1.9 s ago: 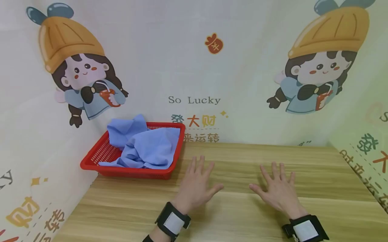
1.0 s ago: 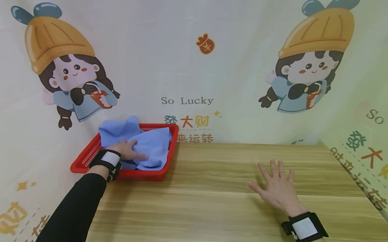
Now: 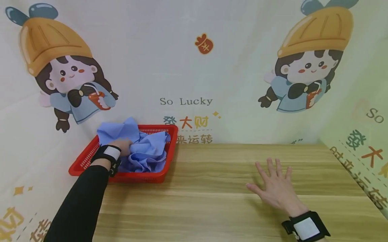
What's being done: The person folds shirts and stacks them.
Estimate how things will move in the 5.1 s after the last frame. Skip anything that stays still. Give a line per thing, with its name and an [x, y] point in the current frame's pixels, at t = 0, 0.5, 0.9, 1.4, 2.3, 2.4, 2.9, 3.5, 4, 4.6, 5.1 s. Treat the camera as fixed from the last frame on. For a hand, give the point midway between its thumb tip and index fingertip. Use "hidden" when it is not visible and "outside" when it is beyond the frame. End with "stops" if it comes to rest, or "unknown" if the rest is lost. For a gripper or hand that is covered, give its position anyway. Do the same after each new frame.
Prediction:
light blue shirt: [139, 149] [143, 128] [183, 117] [246, 158] [229, 185] [230, 185] [232, 181] [241, 140] [252, 122] [258, 195] [253, 196]
left hand: [131, 147] [129, 114] [168, 96] [230, 143] [216, 186] [218, 187] [211, 179] [197, 117] [236, 81] [223, 172] [188, 144]

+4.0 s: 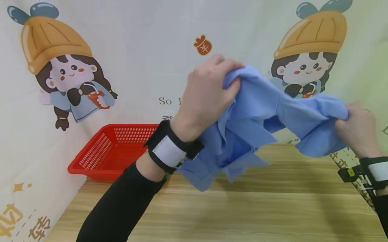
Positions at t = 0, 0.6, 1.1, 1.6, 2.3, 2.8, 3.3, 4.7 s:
light blue shirt: [249, 121] [254, 193] [249, 194] [250, 195] [249, 192] [248, 196] [249, 196] [237, 189]
left hand: [233, 81] [220, 171] [187, 143] [179, 136] [237, 110] [216, 155] [221, 178] [195, 170]
right hand: [328, 123] [284, 168] [278, 171] [276, 179] [266, 182] [264, 182] [265, 175] unknown

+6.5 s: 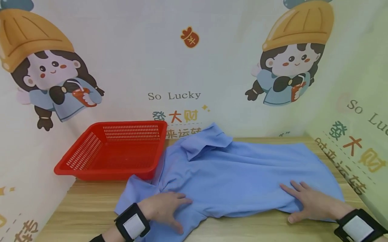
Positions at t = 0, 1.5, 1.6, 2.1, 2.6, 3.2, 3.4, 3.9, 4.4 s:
light blue shirt: [230, 180] [228, 178] [227, 178] [234, 181] [232, 179] [234, 178] [234, 179] [239, 189] [241, 187]
left hand: [185, 208] [179, 209] [178, 208] [173, 191] [187, 184] [180, 194] [174, 193] [166, 203] [183, 185]
right hand: [272, 192] [289, 192] [294, 193] [314, 186] [278, 182] [287, 195] [297, 196] [331, 223] unknown

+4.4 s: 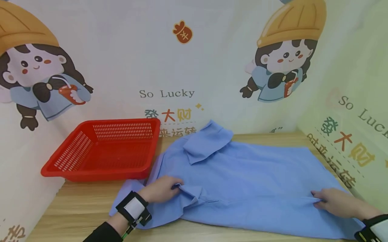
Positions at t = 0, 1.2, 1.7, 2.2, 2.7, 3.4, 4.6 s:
light blue shirt: [236, 185] [236, 177] [236, 177] [235, 176] [241, 177] [245, 178] [242, 176]
left hand: [178, 185] [183, 166] [174, 174] [152, 186] [179, 171] [238, 155] [189, 163]

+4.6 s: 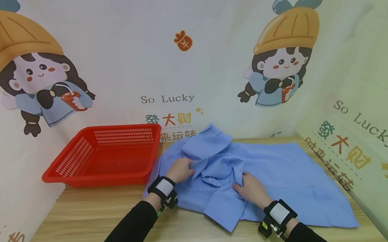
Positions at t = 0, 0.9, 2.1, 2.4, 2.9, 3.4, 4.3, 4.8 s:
light blue shirt: [243, 180] [245, 180] [243, 180] [243, 181] [244, 182] [242, 188] [242, 194] [242, 194]
left hand: [189, 167] [182, 160] [168, 195] [169, 196] [186, 173] [179, 187] [186, 143] [183, 151]
right hand: [230, 181] [282, 153] [297, 198] [297, 202] [275, 172] [269, 183] [274, 148] [274, 151]

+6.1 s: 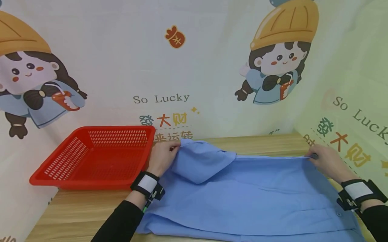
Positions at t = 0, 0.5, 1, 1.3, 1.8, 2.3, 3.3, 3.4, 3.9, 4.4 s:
light blue shirt: [244, 195] [245, 201] [243, 201] [243, 201] [245, 201] [244, 203] [245, 204] [245, 204] [245, 202] [247, 200]
left hand: [178, 143] [175, 170] [172, 177] [178, 158] [187, 166] [184, 173] [184, 167] [184, 166] [183, 170] [183, 170]
right hand: [295, 157] [296, 180] [286, 183] [254, 164] [216, 157] [207, 164] [223, 154] [226, 152] [273, 125] [317, 122]

